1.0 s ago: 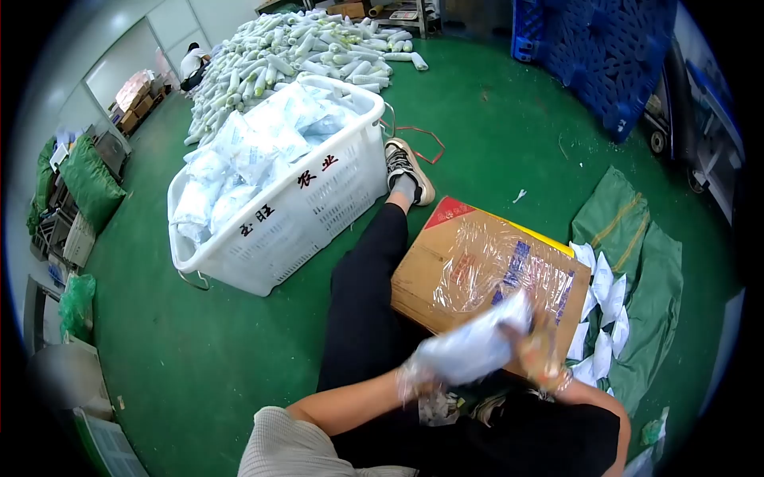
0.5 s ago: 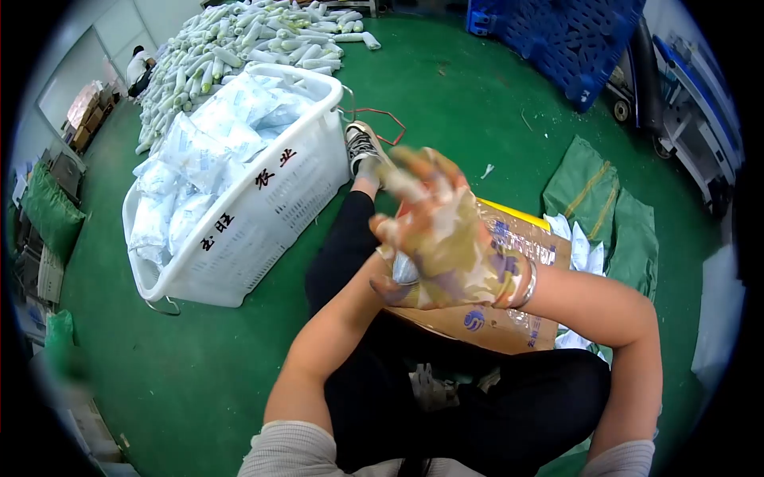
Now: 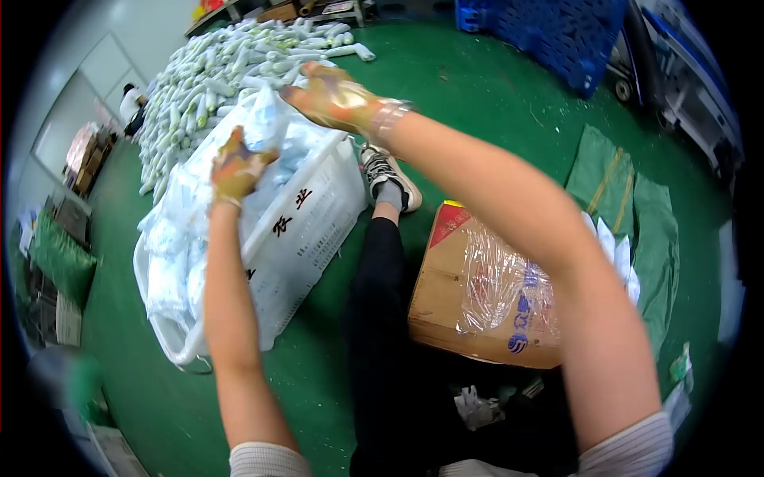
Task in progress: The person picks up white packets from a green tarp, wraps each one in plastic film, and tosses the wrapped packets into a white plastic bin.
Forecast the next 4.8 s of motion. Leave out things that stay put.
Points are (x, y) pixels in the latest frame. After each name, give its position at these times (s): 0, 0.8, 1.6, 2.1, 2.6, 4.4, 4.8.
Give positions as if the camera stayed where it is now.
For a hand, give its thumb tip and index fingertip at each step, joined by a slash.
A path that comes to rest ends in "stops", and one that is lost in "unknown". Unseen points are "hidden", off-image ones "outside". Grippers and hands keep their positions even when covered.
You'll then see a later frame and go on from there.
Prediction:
white packet: hidden (604, 342) (619, 288) (532, 268) (558, 277) (555, 256) (559, 306)
clear plastic film: (504, 284) (504, 284) (504, 284) (517, 270) (541, 266) (556, 256) (539, 286)
left hand: (278, 159)/(249, 141) (448, 238)/(447, 223) (471, 325)/(460, 318) (528, 280)/(529, 260) (525, 279)/(547, 257) (513, 249)/(512, 230) (548, 273)/(554, 252)
right hand: (292, 95)/(306, 71) (599, 361)/(622, 339) (599, 310)/(613, 272) (536, 293)/(540, 242) (605, 266)/(603, 258) (581, 272)/(605, 232) (569, 292)/(582, 293)

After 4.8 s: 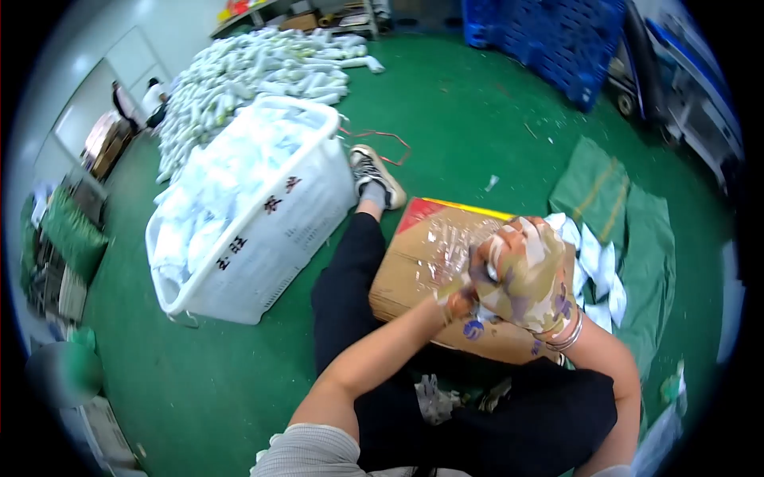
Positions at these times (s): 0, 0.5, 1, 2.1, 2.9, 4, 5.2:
white packet: (487, 277) (341, 95) hidden hidden hidden hidden hidden
white packet: hidden hidden hidden (513, 236) (504, 241) (464, 328) (485, 350)
clear plastic film: (451, 244) (451, 244) (451, 244) (451, 244) (517, 225) (501, 266) (479, 291)
left hand: (479, 247)/(497, 234) (336, 148)/(340, 139) (291, 128)/(287, 127) (428, 279)/(423, 275) (488, 224)/(482, 223) (476, 308)/(466, 298) (449, 325)/(474, 336)
right hand: (482, 255)/(494, 255) (314, 152)/(312, 137) (611, 277)/(612, 269) (530, 255)/(543, 219) (522, 275)/(544, 253) (496, 347)/(501, 297) (500, 251)/(476, 254)

